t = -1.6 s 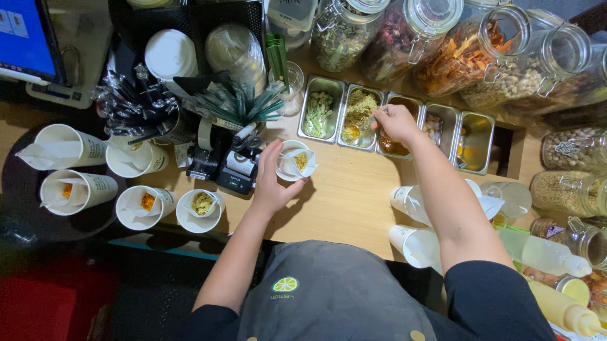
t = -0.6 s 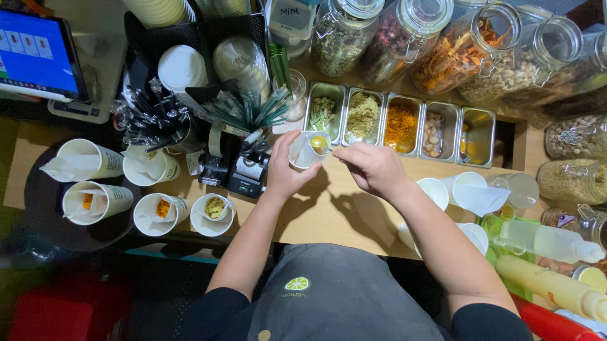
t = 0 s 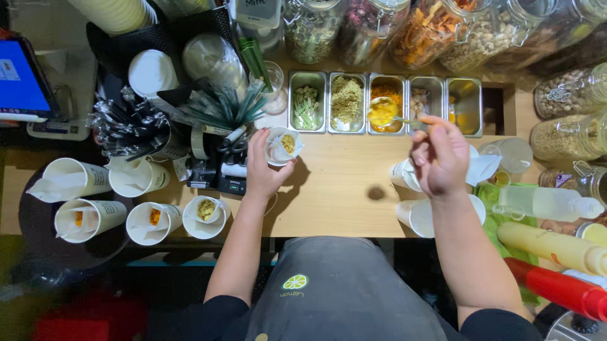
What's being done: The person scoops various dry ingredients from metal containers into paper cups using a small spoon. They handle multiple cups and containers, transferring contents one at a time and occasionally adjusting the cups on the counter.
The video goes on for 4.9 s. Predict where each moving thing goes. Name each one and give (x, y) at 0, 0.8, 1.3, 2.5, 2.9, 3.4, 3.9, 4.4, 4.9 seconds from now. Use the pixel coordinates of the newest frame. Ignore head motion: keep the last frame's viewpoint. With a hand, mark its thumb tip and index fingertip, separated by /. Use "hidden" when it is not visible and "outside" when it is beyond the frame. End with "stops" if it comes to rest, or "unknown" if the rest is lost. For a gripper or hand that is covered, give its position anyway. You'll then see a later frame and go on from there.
small gold spoon: (396, 117) (496, 161) (481, 159) (375, 169) (377, 171) (368, 162) (395, 143) (387, 104) (396, 118)
white paper cup with filter bag: (406, 174) (406, 174) (419, 172) (356, 168) (349, 161) stops
left hand: (292, 160)/(267, 130) (398, 214)/(381, 171) (426, 191)/(418, 149) (358, 186)/(360, 148) (349, 183)/(355, 149) (364, 183)/(350, 140) (364, 175)/(354, 142) (361, 174)/(352, 138) (360, 174)/(349, 138)
right hand: (439, 127)/(428, 120) (545, 177)/(530, 167) (528, 172)/(513, 163) (404, 178)/(386, 172) (397, 174)/(390, 170) (383, 169)/(378, 165) (433, 139)/(422, 137) (400, 110)/(392, 108) (398, 110)/(393, 115)

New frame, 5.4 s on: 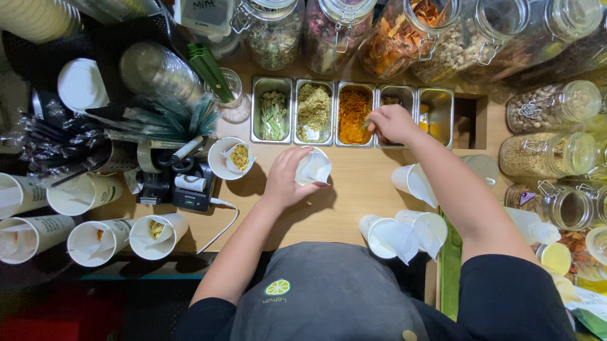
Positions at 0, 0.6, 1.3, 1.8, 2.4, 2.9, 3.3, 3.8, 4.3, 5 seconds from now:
small gold spoon: (366, 125) (366, 141) (331, 174) (352, 139) (352, 135) (366, 120) (370, 130) (331, 169) (345, 159) (337, 95)
white paper cup with filter bag: (312, 168) (318, 168) (316, 170) (317, 168) (318, 168) (318, 168) (318, 165) (321, 163) (321, 164) (286, 173)
left hand: (325, 186)/(311, 149) (326, 180)/(314, 149) (327, 185)/(314, 152) (327, 185)/(313, 152) (328, 183)/(314, 152) (327, 184)/(313, 151) (329, 180)/(314, 147) (330, 176)/(314, 142) (329, 179)/(314, 143) (298, 191)/(278, 158)
right hand: (368, 113)/(363, 120) (402, 135)/(390, 135) (355, 183)/(345, 177) (360, 139)/(359, 136) (355, 131)/(353, 132) (378, 99)/(371, 109) (406, 122)/(393, 122) (351, 179)/(341, 170) (377, 157)/(365, 153) (352, 95)/(346, 93)

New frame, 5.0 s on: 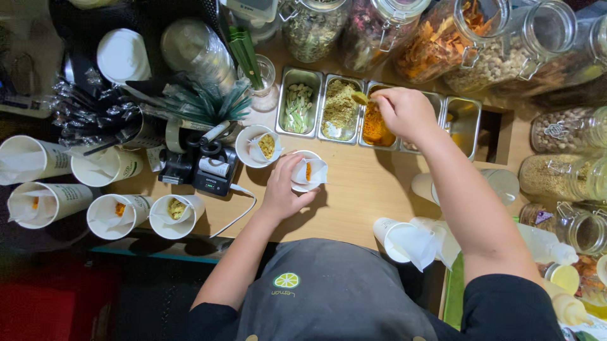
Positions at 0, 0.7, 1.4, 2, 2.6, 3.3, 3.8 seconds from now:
small gold spoon: (364, 99) (346, 128) (364, 117) (325, 174) (345, 120) (343, 127) (354, 113)
white paper cup with filter bag: (305, 171) (310, 169) (311, 168) (313, 169) (311, 187) (309, 178) (312, 170)
left hand: (316, 191)/(300, 155) (317, 189)/(302, 152) (320, 185)/(304, 153) (321, 186)/(304, 153) (316, 205)/(309, 179) (318, 199)/(305, 168) (321, 187)/(308, 157)
right hand: (380, 100)/(374, 98) (344, 118)/(342, 123) (392, 102)/(380, 106) (354, 191)/(333, 182) (349, 120)/(345, 116) (349, 123)/(343, 124) (365, 96)/(356, 102)

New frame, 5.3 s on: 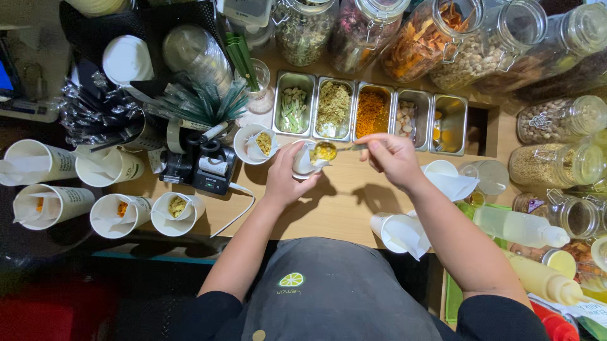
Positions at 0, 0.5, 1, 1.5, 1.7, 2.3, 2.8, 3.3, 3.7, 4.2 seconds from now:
small gold spoon: (339, 150) (366, 132) (395, 126) (423, 116) (433, 116) (401, 128) (403, 122) (368, 116) (370, 132) (380, 129)
white paper cup with filter bag: (309, 159) (269, 189) (254, 188) stops
white paper cup with filter bag: (441, 178) (441, 178) (441, 178) (460, 199) (465, 197) (362, 188) (350, 181) (346, 177) (345, 176) (340, 171)
left hand: (318, 175)/(301, 142) (286, 204)/(260, 179) (272, 225)/(240, 213) (415, 212)/(454, 170) (426, 207)/(466, 170) (350, 208)/(351, 161) (347, 200)/(344, 158) (348, 194)/(339, 162) (348, 194)/(339, 159) (344, 185)/(334, 154)
right hand: (372, 144)/(359, 143) (372, 139)/(375, 141) (413, 125)/(405, 122) (448, 118)/(437, 114) (461, 121)/(449, 115) (412, 127)/(407, 123) (420, 121)/(412, 118) (376, 120)/(373, 118) (368, 124)/(366, 126) (377, 116)/(373, 122)

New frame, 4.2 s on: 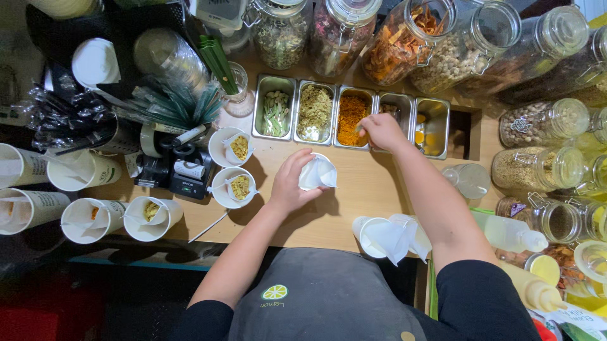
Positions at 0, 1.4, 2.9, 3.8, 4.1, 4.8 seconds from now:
small gold spoon: (360, 131) (333, 148) (358, 115) (353, 134) (356, 131) (361, 125)
white paper cup with filter bag: (316, 172) (312, 155) (306, 161) (311, 160) (313, 157) (318, 150)
left hand: (324, 187)/(312, 155) (321, 169)/(307, 137) (283, 122)/(275, 105) (325, 184)/(306, 141) (326, 177)/(308, 140) (330, 164)/(315, 131)
right hand: (357, 117)/(354, 124) (359, 151)/(349, 146) (363, 114)/(360, 111) (357, 136)/(354, 138) (359, 122)/(354, 127) (395, 116)/(380, 119)

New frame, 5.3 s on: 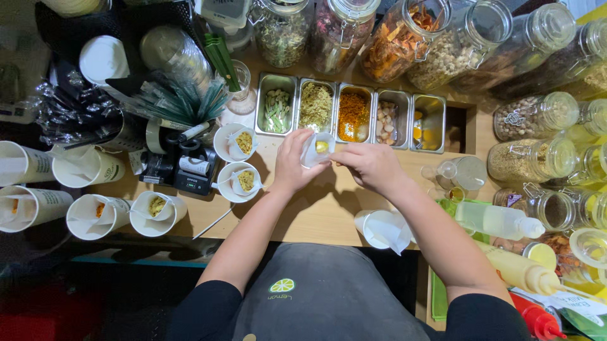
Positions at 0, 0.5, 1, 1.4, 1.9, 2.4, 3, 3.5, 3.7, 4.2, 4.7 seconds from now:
small gold spoon: (328, 150) (348, 137) (350, 125) (359, 125) (376, 109) (349, 138) (349, 143) (371, 115) (361, 113) (325, 111) (322, 117)
white paper cup with filter bag: (318, 150) (315, 155) (311, 163) (311, 162) (317, 152) (329, 143) (330, 145) (323, 149) (309, 163) stops
left hand: (329, 162)/(311, 129) (327, 175)/(312, 138) (320, 179)/(304, 146) (321, 180)/(304, 145) (326, 170)/(311, 136) (338, 160)/(322, 123) (337, 163)/(325, 127) (330, 168)/(317, 133) (319, 179)/(303, 145) stops
right hand: (347, 161)/(332, 156) (382, 130)/(370, 131) (356, 127)/(354, 125) (357, 106)/(354, 113) (400, 100)/(390, 101) (376, 133)/(366, 131) (369, 139)/(360, 138) (404, 108)/(394, 110) (371, 126)/(366, 123) (335, 113)/(329, 108) (321, 120)/(322, 121)

